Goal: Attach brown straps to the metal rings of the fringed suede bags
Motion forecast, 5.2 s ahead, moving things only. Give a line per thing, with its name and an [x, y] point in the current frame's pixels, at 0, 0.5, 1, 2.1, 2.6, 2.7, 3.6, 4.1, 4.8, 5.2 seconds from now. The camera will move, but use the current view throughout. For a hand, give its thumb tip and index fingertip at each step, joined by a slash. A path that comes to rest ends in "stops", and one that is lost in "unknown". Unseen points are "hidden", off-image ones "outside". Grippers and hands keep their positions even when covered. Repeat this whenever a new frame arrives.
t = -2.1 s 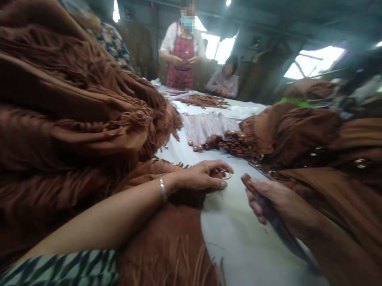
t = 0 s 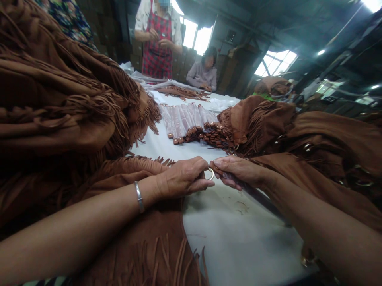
brown fringed suede bag: [146, 230] [145, 230] [140, 233] [142, 233] [136, 235] [142, 236] [143, 232] [148, 218] [152, 234] [151, 241]
plastic-wrapped brown strap: [260, 197] [261, 197] [260, 204] [262, 209] [256, 218] [259, 217] [258, 211] [260, 214] [251, 182] [251, 184]
left hand: [212, 185]/[205, 176] [213, 189]/[211, 177] [212, 191]/[208, 180] [214, 202]/[209, 191] [211, 198]/[210, 185] [211, 202]/[211, 188] [209, 189]/[209, 178] [205, 194]/[209, 168] [229, 183]/[215, 177] [245, 241]/[231, 251]
right hand: [213, 161]/[219, 176] [214, 167]/[224, 180] [214, 175]/[221, 189] [219, 186]/[229, 201] [217, 184]/[223, 200] [217, 189]/[224, 204] [213, 184]/[217, 198] [262, 200]/[254, 197] [250, 166]/[250, 175] [247, 166]/[244, 173]

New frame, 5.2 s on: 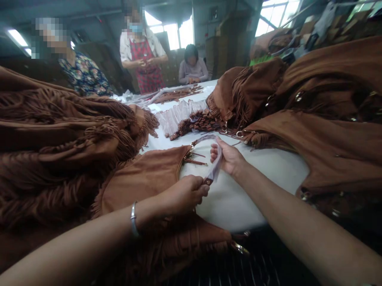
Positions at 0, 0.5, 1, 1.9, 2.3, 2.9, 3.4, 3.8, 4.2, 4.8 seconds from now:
brown fringed suede bag: [146, 195] [146, 195] [146, 208] [144, 172] [143, 174] [142, 173] [141, 175] [140, 174] [141, 175] [146, 174]
plastic-wrapped brown strap: [218, 149] [225, 164] [227, 164] [206, 147] [196, 145] [198, 148] [200, 152] [201, 151] [204, 152] [207, 151]
left hand: [210, 187]/[204, 197] [196, 184]/[188, 188] [223, 241]/[222, 221] [203, 169]/[197, 174] [200, 168]/[195, 173] [202, 174]/[197, 174] [202, 182]/[201, 180] [202, 176]/[198, 172] [207, 184]/[202, 180] [208, 178]/[202, 173]
right hand: [218, 136]/[218, 143] [197, 187]/[196, 183] [205, 177]/[205, 176] [209, 148]/[213, 159] [195, 158]/[201, 164] [196, 158]/[200, 164] [200, 165]/[206, 171] [200, 159]/[202, 168] [205, 169]/[211, 175] [206, 160]/[207, 170]

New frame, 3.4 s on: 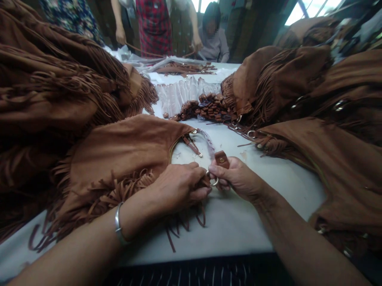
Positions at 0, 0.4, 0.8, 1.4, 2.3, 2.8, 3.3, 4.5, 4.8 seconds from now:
plastic-wrapped brown strap: [211, 148] [212, 147] [217, 150] [224, 150] [222, 151] [222, 159] [219, 158] [221, 165] [211, 161]
left hand: [205, 188]/[204, 184] [206, 180]/[201, 173] [210, 191]/[204, 184] [214, 184]/[207, 175] [215, 188]/[211, 177] [218, 198]/[213, 183] [218, 198]/[209, 184] [221, 212]/[210, 196] [216, 202]/[205, 187]
right hand: [209, 167]/[212, 175] [209, 159]/[208, 170] [215, 174]/[219, 181] [221, 165]/[217, 175] [221, 162]/[217, 175] [223, 176]/[226, 188] [223, 181]/[227, 191] [225, 200]/[239, 208] [219, 186]/[224, 197]

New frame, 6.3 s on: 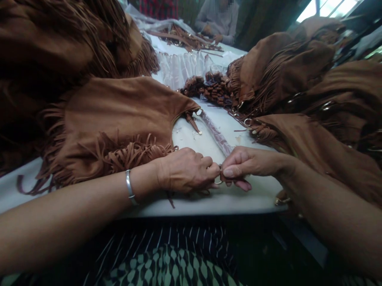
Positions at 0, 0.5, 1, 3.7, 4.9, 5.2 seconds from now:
brown fringed suede bag: [119, 129] [119, 129] [119, 129] [167, 111] [139, 127] [136, 125]
plastic-wrapped brown strap: [221, 141] [221, 143] [222, 144] [254, 139] [242, 138] [241, 136]
left hand: [219, 189]/[210, 174] [220, 189]/[209, 174] [218, 187]/[208, 171] [244, 180]/[231, 182] [227, 169]/[216, 178] [221, 176]/[222, 174]
right hand: [225, 179]/[234, 188] [223, 183]/[233, 191] [221, 183]/[232, 191] [234, 176]/[238, 182] [226, 170]/[232, 178] [229, 168]/[238, 177]

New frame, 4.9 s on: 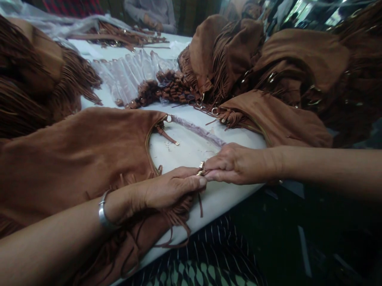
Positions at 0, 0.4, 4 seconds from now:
brown fringed suede bag: [90, 171] [86, 170] [281, 114]
left hand: [207, 179]/[200, 191] [204, 190]/[205, 184] [139, 57]/[115, 66]
right hand: [207, 178]/[216, 182] [210, 175]/[220, 178] [126, 140]/[124, 140]

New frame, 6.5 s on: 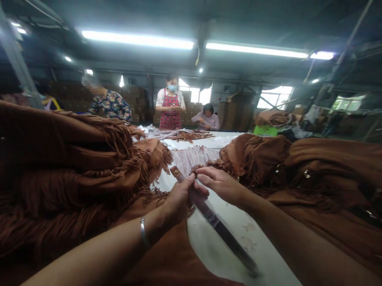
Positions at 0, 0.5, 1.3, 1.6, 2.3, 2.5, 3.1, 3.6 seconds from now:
brown fringed suede bag: [158, 258] [158, 258] [158, 248] [154, 264] [154, 269] [153, 272] [151, 277] [152, 272]
plastic-wrapped brown strap: [212, 218] [226, 206] [233, 217] [232, 218] [226, 220] [222, 223] [222, 221] [222, 218]
left hand: [197, 174]/[198, 184] [209, 194]/[203, 202] [206, 193]/[198, 195] [205, 200]/[198, 199] [203, 207]/[197, 202] stops
right hand: [197, 178]/[195, 178] [199, 164]/[199, 171] [213, 188]/[212, 198] [212, 190]/[213, 200] [207, 191]/[208, 200] [200, 198]/[202, 200] [200, 196]/[201, 202] [199, 193]/[200, 199]

